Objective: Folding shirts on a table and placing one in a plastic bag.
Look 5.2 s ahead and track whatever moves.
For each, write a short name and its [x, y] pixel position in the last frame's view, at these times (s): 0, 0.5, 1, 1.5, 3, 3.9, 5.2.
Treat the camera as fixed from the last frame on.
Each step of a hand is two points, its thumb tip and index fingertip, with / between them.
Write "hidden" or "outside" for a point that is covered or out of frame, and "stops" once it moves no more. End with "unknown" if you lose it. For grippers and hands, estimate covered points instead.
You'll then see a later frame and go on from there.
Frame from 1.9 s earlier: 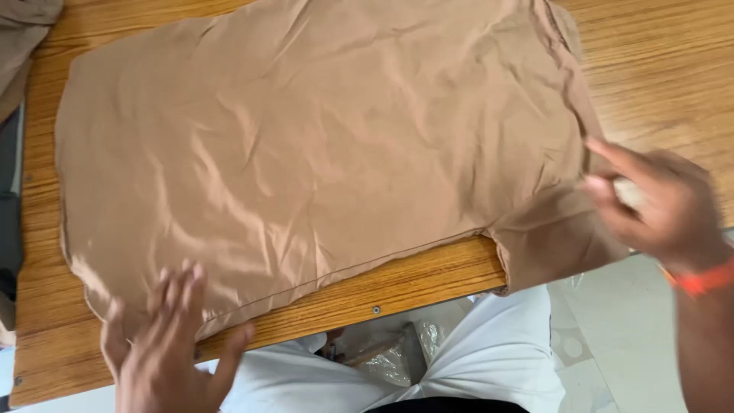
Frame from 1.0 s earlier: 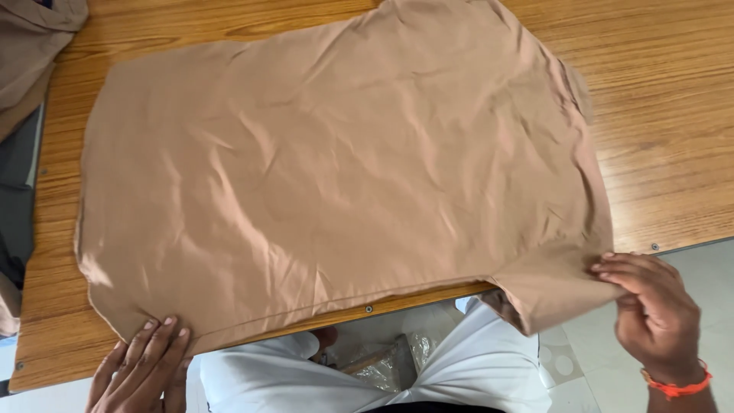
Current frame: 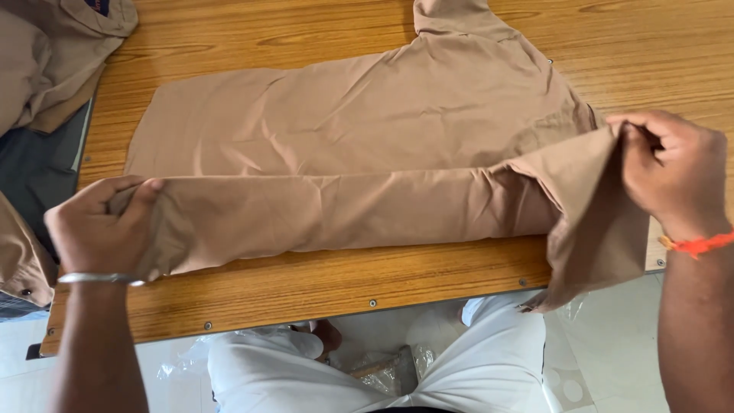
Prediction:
tan long-sleeved button-up shirt: [373, 161] [363, 143] [363, 158] [371, 158] [371, 158] [384, 158] [391, 137]
left hand: [153, 182]/[139, 179] [187, 182]/[174, 186] [119, 200]/[127, 199] [243, 242]/[240, 202] [262, 249]/[242, 185] [449, 356]/[464, 332] [208, 154]/[197, 168]
right hand: [631, 126]/[612, 117] [557, 101]/[552, 95] [554, 113]/[543, 110] [430, 197]/[402, 175] [590, 302]/[662, 297] [559, 354]/[557, 315] [491, 174]/[483, 107]

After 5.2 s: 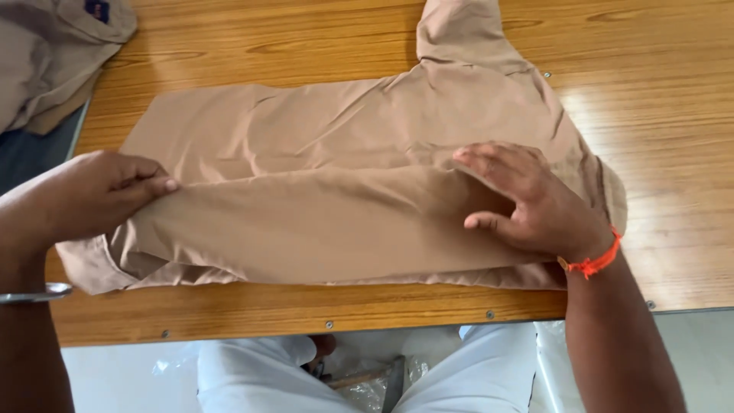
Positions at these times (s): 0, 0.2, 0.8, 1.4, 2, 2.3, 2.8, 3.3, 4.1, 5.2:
tan long-sleeved button-up shirt: [356, 184] [367, 189] [354, 209] [354, 209] [354, 209] [354, 209] [354, 209] [355, 208] [362, 239] [362, 239]
left hand: [172, 188]/[165, 200] [182, 206]/[175, 212] [203, 261]/[168, 212] [243, 280]/[220, 228] [242, 279]/[214, 225] [236, 297]/[212, 238] [187, 137]/[171, 100] [197, 113]/[189, 109] [197, 258]/[189, 218] [234, 210]/[214, 172]
right hand: [463, 228]/[456, 156] [470, 252]/[462, 178] [502, 286]/[516, 222] [510, 290]/[523, 226] [432, 261]/[429, 203] [445, 276]/[438, 218] [511, 97]/[540, 51] [529, 70]/[534, 74] [572, 179]/[595, 161] [554, 123]/[610, 89]

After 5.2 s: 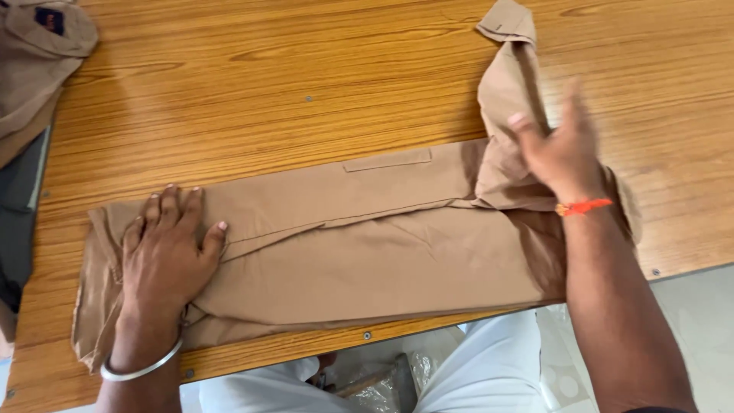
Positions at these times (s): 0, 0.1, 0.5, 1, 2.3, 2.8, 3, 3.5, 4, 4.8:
tan long-sleeved button-up shirt: [356, 239] [354, 239] [356, 245] [361, 242] [365, 236] [353, 235] [359, 235] [363, 237] [349, 240] [349, 224]
left hand: [222, 225]/[194, 187] [222, 226]/[194, 187] [217, 230]/[191, 192] [354, 205]/[386, 147] [81, 48]/[100, 17] [156, 244]/[148, 223] [130, 193]/[111, 195] [1, 271]/[35, 184] [338, 240]/[296, 154] [234, 133]/[194, 134]
right hand: [533, 110]/[582, 74] [501, 134]/[542, 99] [514, 159]/[515, 128] [539, 238]/[561, 232] [526, 133]/[530, 132] [494, 144]/[493, 141] [498, 139]/[498, 127] [553, 95]/[557, 99] [471, 149]/[483, 152] [486, 138]/[506, 99]

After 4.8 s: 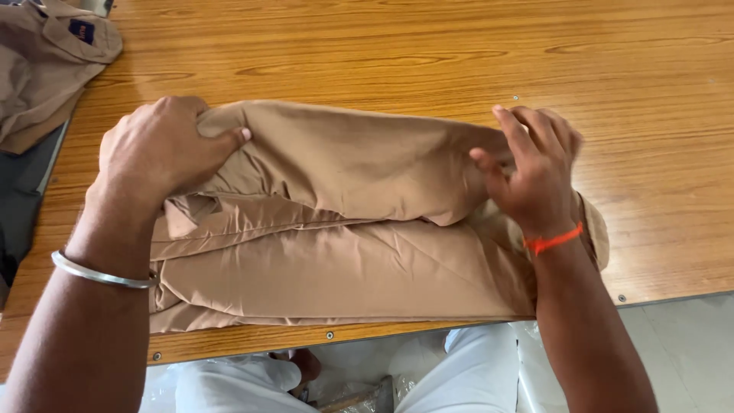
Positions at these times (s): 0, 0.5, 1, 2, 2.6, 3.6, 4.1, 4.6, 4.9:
tan long-sleeved button-up shirt: [344, 224] [340, 233] [343, 239] [371, 270] [383, 254] [357, 180] [351, 212] stops
left hand: [245, 130]/[211, 130] [223, 183]/[218, 169] [221, 215]/[197, 172] [245, 387]/[188, 347] unknown
right hand: [471, 150]/[493, 117] [421, 229]/[415, 173] [450, 176]/[463, 139] [429, 159]/[433, 119] [375, 173]/[415, 134] [314, 96]/[316, 55] [302, 149]/[298, 102] [303, 156]/[300, 124] [299, 143]/[294, 111]

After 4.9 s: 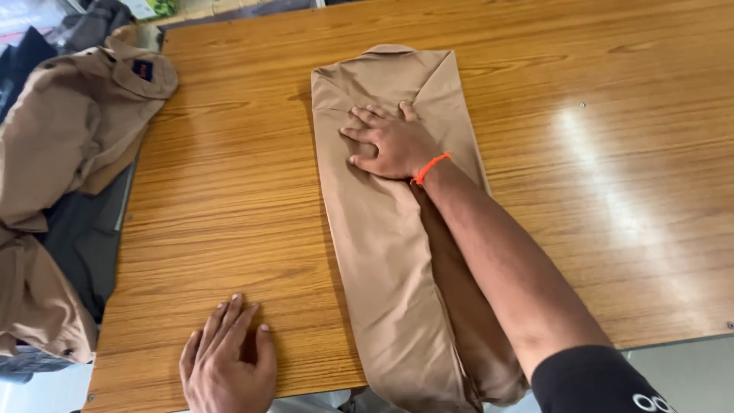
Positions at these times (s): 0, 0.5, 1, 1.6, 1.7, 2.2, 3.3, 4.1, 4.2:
tan long-sleeved button-up shirt: [411, 229] [411, 229] [411, 229] [422, 261] [419, 256] [430, 277] [447, 324] [431, 246] [433, 247]
left hand: [261, 325]/[252, 304] [259, 329]/[253, 308] outside/[291, 412] outside/[366, 381] outside/[375, 381] outside outside [360, 276]/[316, 238] [384, 296]/[351, 242]
right hand: [354, 166]/[346, 133] [375, 175]/[367, 129] outside/[543, 412] outside/[497, 380] outside/[496, 388] outside/[538, 403] outside [506, 259]/[519, 212] [511, 272]/[532, 224]

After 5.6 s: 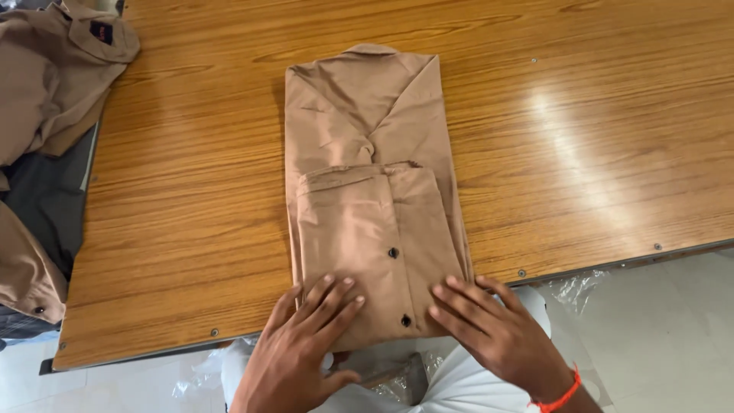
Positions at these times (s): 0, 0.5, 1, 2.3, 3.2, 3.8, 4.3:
tan long-sleeved button-up shirt: [373, 201] [389, 262] [404, 206] [400, 214] [408, 245] [415, 250] [410, 145]
left hand: [359, 376]/[360, 296] [301, 402]/[317, 391] [316, 137]/[304, 112] [324, 156]/[315, 144] [342, 181]/[329, 157] [343, 192]/[335, 176] [285, 144]/[267, 130]
right hand: [458, 331]/[433, 303] [518, 391]/[521, 390] [479, 84]/[493, 44] [446, 137]/[455, 125] [444, 178]/[457, 176] [449, 183]/[459, 180] [520, 125]/[533, 98]

